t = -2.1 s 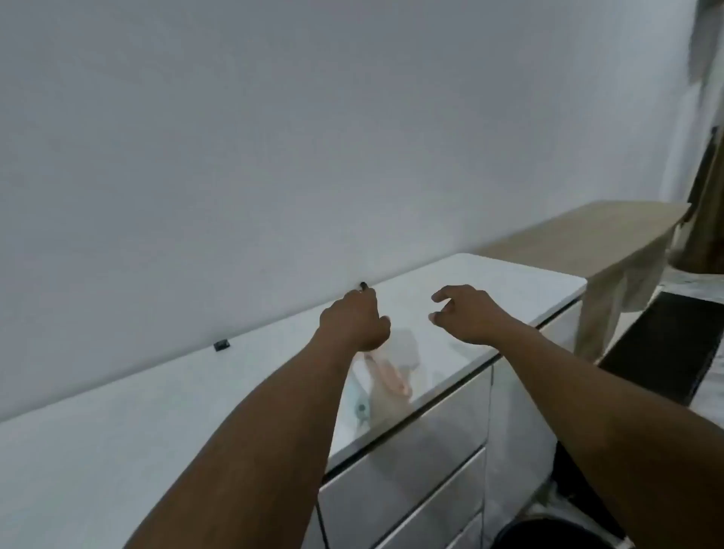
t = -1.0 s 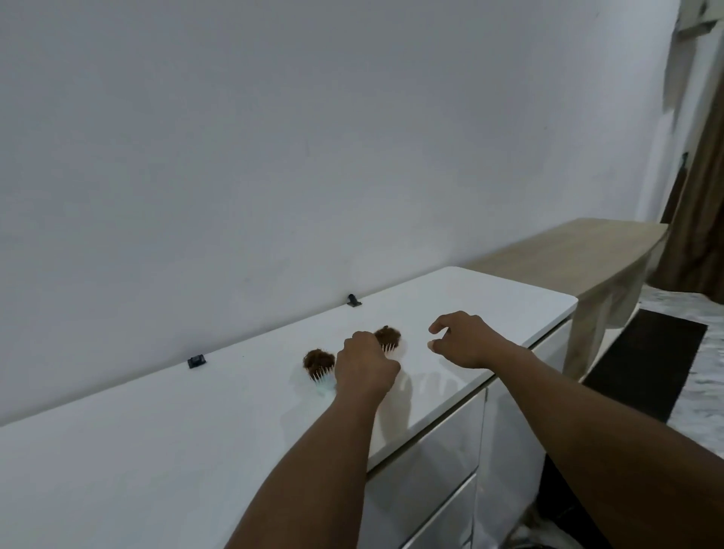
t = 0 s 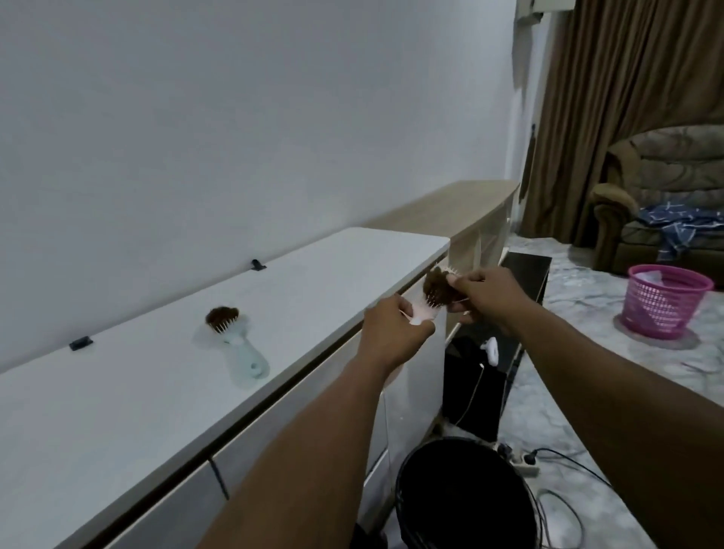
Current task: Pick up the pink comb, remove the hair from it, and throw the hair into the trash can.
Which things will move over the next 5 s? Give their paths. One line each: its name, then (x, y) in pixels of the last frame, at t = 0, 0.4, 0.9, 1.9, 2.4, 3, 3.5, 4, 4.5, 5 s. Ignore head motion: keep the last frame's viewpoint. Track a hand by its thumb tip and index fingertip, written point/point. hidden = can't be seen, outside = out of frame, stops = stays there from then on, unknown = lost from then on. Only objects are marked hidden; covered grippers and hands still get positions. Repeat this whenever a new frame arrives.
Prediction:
pink comb: (416, 315) (443, 417) (447, 500) (453, 494) (450, 492) (448, 488) (449, 488) (449, 486) (450, 489) (444, 488)
brown hair clump: (439, 286) (459, 384) (467, 473) (470, 461) (468, 462) (467, 458) (472, 458) (475, 461) (479, 460) hidden
left hand: (430, 323)/(416, 317) (461, 415)/(442, 419) (456, 493)/(444, 497) (461, 480)/(450, 486) (458, 477)/(448, 485) (455, 473)/(446, 481) (456, 471)/(447, 480) (457, 471)/(446, 478) (458, 474)/(447, 481) (451, 471)/(445, 481)
right hand: (450, 279)/(452, 287) (467, 383)/(469, 387) (477, 479)/(480, 480) (464, 457)/(469, 460) (465, 458)/(465, 447) (457, 464)/(461, 455) (464, 452)/(470, 452) (473, 460)/(471, 460) (466, 462)/(468, 463) (464, 474)/(468, 478)

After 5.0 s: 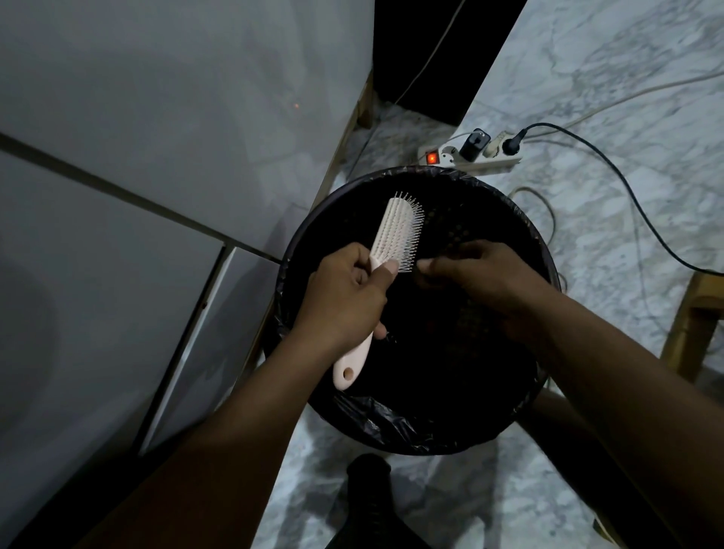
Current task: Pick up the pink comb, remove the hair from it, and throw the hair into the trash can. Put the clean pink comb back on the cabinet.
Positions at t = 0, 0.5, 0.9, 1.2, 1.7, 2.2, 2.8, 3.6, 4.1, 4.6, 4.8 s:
pink comb: (377, 285) (400, 295) (395, 291) (384, 303) (370, 321) hidden hidden hidden hidden hidden hidden
left hand: (392, 259)/(379, 282) (417, 271)/(402, 291) (409, 266)/(396, 289) (400, 275)/(389, 299) (402, 305)/(378, 320) unknown
right hand: (422, 261)/(429, 261) (444, 216)/(444, 231) (486, 207)/(464, 231) (418, 237)/(425, 242) (479, 233)/(470, 263) unknown

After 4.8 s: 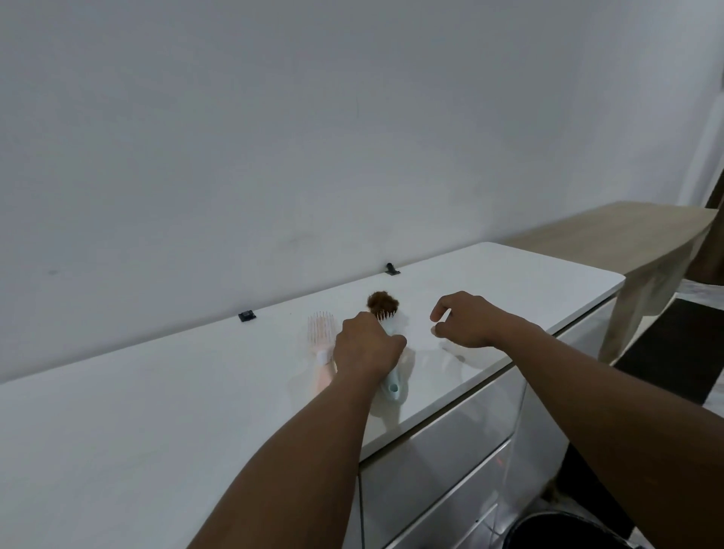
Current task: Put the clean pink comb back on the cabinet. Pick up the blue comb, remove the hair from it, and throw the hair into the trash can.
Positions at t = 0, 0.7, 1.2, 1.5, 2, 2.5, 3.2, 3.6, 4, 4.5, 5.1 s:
light blue comb: (389, 349) (550, 344) (625, 459) (593, 548) outside outside outside outside outside outside outside
brown hair clump: (382, 303) (547, 262) (634, 374) (610, 492) outside outside outside outside outside outside outside
left hand: (396, 336)/(378, 335) (574, 328)/(537, 332) (656, 450)/(618, 439) outside/(594, 541) outside outside outside outside outside outside outside
right hand: (433, 327)/(433, 320) (618, 288)/(625, 276) (667, 372)/(664, 378) (635, 505)/(639, 507) outside outside outside outside (585, 547)/(595, 540) outside outside

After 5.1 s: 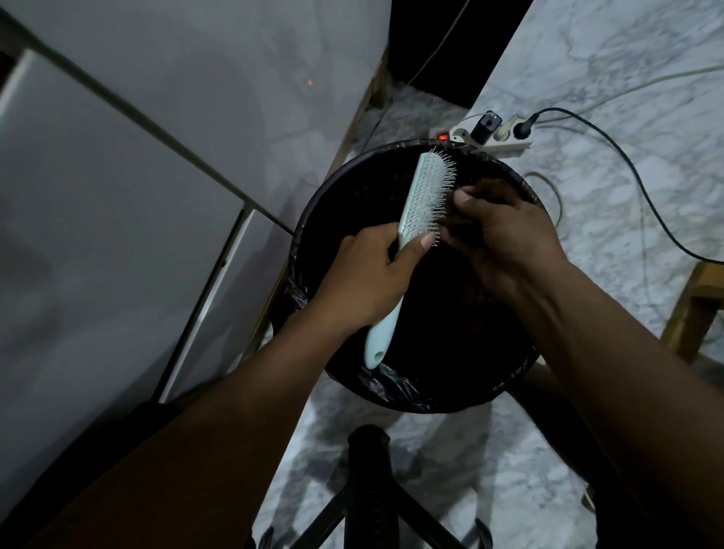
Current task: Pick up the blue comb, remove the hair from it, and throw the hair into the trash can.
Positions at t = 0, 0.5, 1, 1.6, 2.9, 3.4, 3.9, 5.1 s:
light blue comb: (408, 258) (405, 262) (408, 270) (406, 268) (410, 274) (391, 261) (404, 275) (395, 285)
brown hair clump: (471, 208) (471, 195) (470, 208) (501, 191) hidden hidden hidden hidden
left hand: (429, 232)/(413, 264) (424, 231)/(408, 267) (429, 243)/(418, 277) (423, 235)/(418, 271) (432, 236)/(434, 270) (412, 223)/(415, 256) (426, 237)/(427, 271) (420, 255)/(406, 289)
right hand: (453, 198)/(459, 195) (435, 206)/(436, 202) (442, 182)/(435, 185) (470, 190)/(467, 199) (465, 183)/(458, 216) (473, 181)/(461, 225) (429, 203)/(444, 192) (506, 176)/(488, 214)

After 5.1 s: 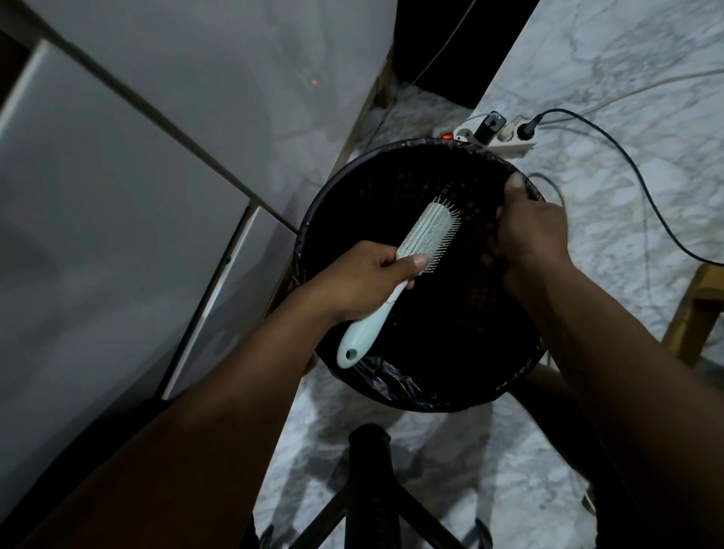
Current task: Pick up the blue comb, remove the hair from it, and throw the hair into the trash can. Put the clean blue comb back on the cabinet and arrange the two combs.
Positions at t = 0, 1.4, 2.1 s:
light blue comb: (399, 283) (370, 291) hidden
left hand: (425, 253)/(410, 287) (404, 277)/(359, 296) unknown
right hand: (512, 174)/(494, 213) (446, 238)/(451, 226) unknown

